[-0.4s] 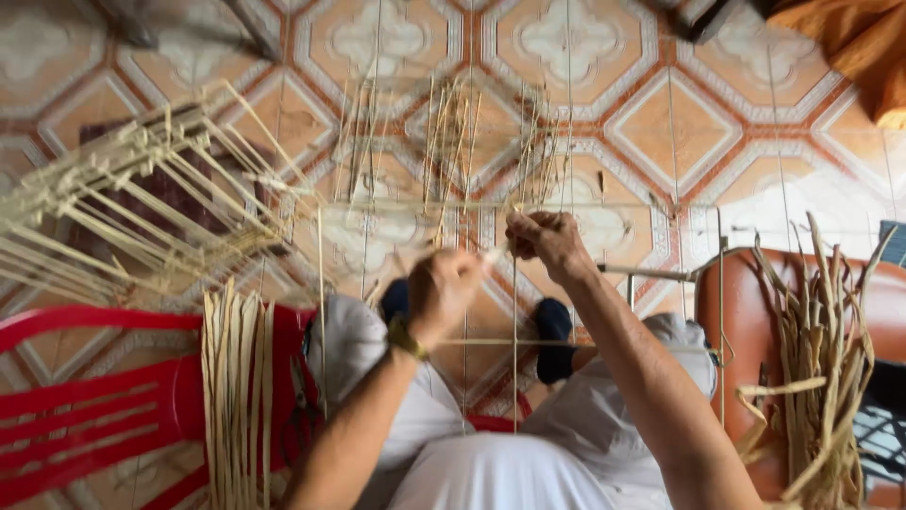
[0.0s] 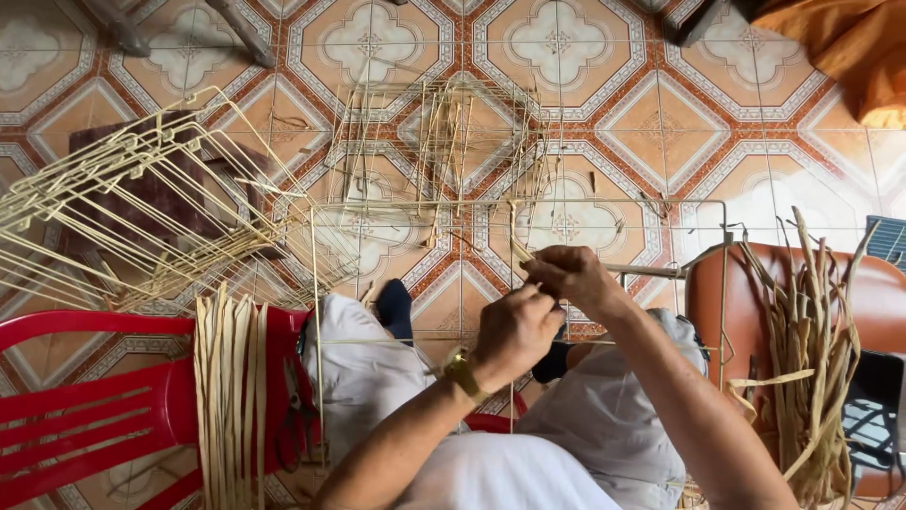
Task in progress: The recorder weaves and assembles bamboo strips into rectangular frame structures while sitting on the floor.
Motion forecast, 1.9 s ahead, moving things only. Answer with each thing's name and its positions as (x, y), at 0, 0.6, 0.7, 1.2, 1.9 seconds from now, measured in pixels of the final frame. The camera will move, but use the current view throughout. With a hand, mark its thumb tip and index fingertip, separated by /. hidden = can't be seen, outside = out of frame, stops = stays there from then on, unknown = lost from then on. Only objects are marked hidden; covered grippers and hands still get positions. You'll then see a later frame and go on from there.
flat tan weaving strip: (529, 275) (480, 302) (471, 302) (518, 303) (482, 308)
left hand: (555, 303)/(546, 313) (490, 265)/(486, 274) (474, 270)/(466, 282) (537, 319)/(531, 334) (497, 270)/(486, 285)
right hand: (534, 270)/(529, 270) (525, 241)/(514, 245) (512, 226)/(507, 241) (517, 260)/(515, 263) (528, 283)/(526, 280)

